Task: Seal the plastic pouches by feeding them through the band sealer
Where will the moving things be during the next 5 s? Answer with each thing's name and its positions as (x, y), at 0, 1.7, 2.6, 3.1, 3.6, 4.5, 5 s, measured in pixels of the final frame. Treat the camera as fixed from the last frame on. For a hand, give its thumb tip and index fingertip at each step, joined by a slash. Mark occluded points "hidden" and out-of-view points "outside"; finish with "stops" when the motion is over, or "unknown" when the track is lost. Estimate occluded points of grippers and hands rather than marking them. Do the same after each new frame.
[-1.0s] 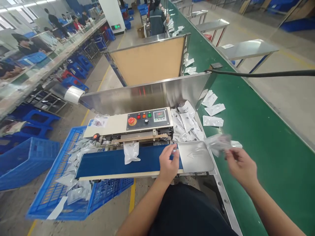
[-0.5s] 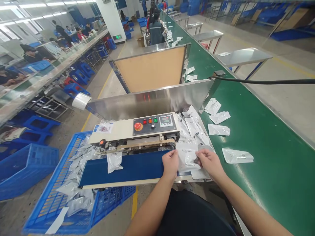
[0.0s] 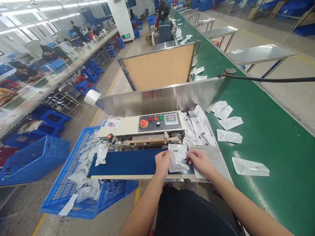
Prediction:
white plastic pouch: (178, 158) (110, 155) (110, 155) (110, 155) hidden hidden hidden
white plastic pouch: (250, 168) (258, 170) (181, 150) (154, 152) (154, 152) (154, 152) hidden
white plastic pouch: (229, 136) (229, 136) (229, 136) (257, 161) (270, 172) (259, 168) (238, 199)
white plastic pouch: (230, 123) (230, 123) (230, 123) (230, 123) (269, 156) (259, 157) (229, 193)
white plastic pouch: (224, 112) (224, 112) (224, 112) (224, 112) (224, 112) (258, 149) (224, 178)
left hand: (172, 149)/(172, 151) (174, 156)/(173, 155) (174, 144)/(175, 148) (141, 160)/(141, 158) (142, 171)/(142, 170) (173, 161)/(173, 159) (202, 160)/(206, 159)
right hand: (184, 151)/(188, 156) (262, 169)/(265, 180) (189, 142)/(191, 148) unknown

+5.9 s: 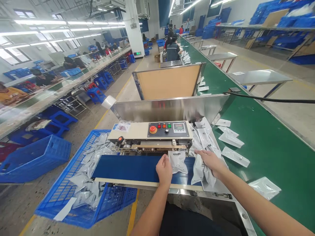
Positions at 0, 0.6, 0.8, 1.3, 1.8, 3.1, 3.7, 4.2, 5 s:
white plastic pouch: (210, 176) (221, 184) (227, 180) (207, 172) (197, 167) (151, 153) (151, 153) (151, 153) hidden
white plastic pouch: (197, 170) (211, 153) (210, 152) (169, 151) (169, 151) (169, 151) hidden hidden hidden
white plastic pouch: (178, 161) (150, 154) (150, 154) (150, 154) (150, 154) hidden hidden hidden hidden
white plastic pouch: (265, 188) (265, 188) (265, 188) (265, 188) (265, 188) hidden hidden (244, 192) (218, 171)
white plastic pouch: (235, 157) (235, 157) (235, 157) (235, 157) (235, 157) (235, 157) (237, 171) (238, 186) (206, 169)
white plastic pouch: (231, 140) (231, 140) (231, 140) (231, 140) (231, 140) (231, 140) (223, 159) (218, 170) (190, 160)
left hand: (170, 156)/(170, 156) (190, 156)/(193, 167) (191, 153)/(190, 165) (171, 161)/(171, 159) (191, 160)/(194, 165) (156, 159)/(155, 159) (163, 166)/(162, 166) (209, 174)/(205, 163) (184, 151)/(184, 161)
right hand: (194, 150)/(195, 156) (202, 158)/(206, 166) (205, 157)/(211, 166) (192, 151)/(194, 155) (202, 160)/(200, 161) unknown

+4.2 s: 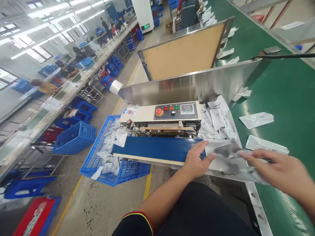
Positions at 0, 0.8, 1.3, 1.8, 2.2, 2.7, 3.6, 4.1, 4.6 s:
white plastic pouch: (249, 172) (221, 151) (210, 156) (228, 156) (221, 147) (201, 148) (198, 140) (177, 138) (177, 138)
white plastic pouch: (236, 164) (206, 148) (193, 145) (203, 140) (195, 137) (132, 132) (132, 132) (132, 132) hidden
white plastic pouch: (225, 151) (195, 141) (167, 141) (167, 141) (167, 141) (167, 141) hidden hidden hidden
white plastic pouch: (266, 146) (266, 146) (266, 146) (266, 146) (266, 146) (266, 146) (266, 146) (266, 146) outside
left hand: (214, 155)/(211, 144) (191, 132)/(190, 142) (200, 150)/(201, 147) (199, 139)/(195, 150) (191, 136)/(189, 145) (193, 148)/(193, 142) (194, 136)/(195, 140) (167, 137)/(164, 134) (189, 132)/(187, 128)
right hand: (241, 155)/(249, 161) (200, 134)/(206, 139) (197, 132)/(199, 139) (211, 140)/(219, 149) (203, 135)/(207, 139) (201, 130)/(196, 132) (207, 135)/(210, 141) (216, 153)/(213, 157) outside

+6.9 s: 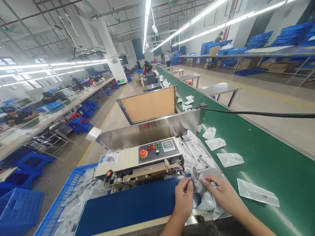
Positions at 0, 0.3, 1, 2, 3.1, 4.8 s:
white plastic pouch: (217, 206) (232, 210) (206, 201) (211, 194) (198, 186) (126, 195)
white plastic pouch: (207, 200) (216, 201) (197, 193) (189, 179) (133, 194) hidden
white plastic pouch: (198, 182) (201, 182) (168, 182) (118, 198) hidden hidden
left hand: (191, 180)/(194, 177) (193, 175)/(197, 187) (176, 186)/(173, 182) (182, 172)/(184, 182) (190, 175)/(193, 184) (166, 204)/(164, 202)
right hand: (200, 179)/(199, 182) (204, 177)/(208, 183) (189, 172)/(190, 174) (189, 170)/(196, 175) (198, 172)/(202, 178) unknown

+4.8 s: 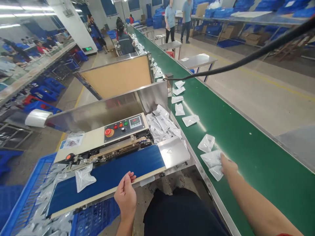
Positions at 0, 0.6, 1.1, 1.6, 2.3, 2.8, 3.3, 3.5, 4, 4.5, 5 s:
white plastic pouch: hidden hidden hidden (177, 163) (167, 171) (165, 175) (172, 170) (175, 160) (165, 165) (168, 173) (166, 162)
white plastic pouch: hidden hidden (111, 233) (141, 170) (89, 195) (100, 195) (106, 184) (127, 167) (105, 177) (85, 182) (109, 170)
white plastic pouch: hidden hidden (155, 182) (156, 160) (145, 165) (151, 165) (154, 157) (154, 150) (132, 161) (110, 169) (110, 169)
white plastic pouch: (206, 143) (185, 153) (145, 172) (142, 155) (33, 196) (33, 196) (33, 196) (33, 196) hidden hidden hidden

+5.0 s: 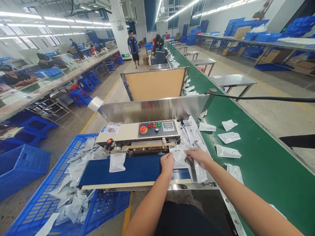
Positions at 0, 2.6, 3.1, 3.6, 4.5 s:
white plastic pouch: (200, 172) (144, 157) (144, 157) hidden hidden
bunch of white plastic pouches: (278, 211) (270, 229) hidden hidden (195, 160)
white plastic pouch: (229, 137) (229, 137) (229, 137) (206, 146) (179, 156)
left hand: (175, 149)/(176, 154) (190, 157)/(187, 157) (159, 170)/(158, 170) (156, 184)/(154, 183) (176, 151)/(173, 162)
right hand: (183, 150)/(188, 154) (254, 209)/(263, 214) unknown

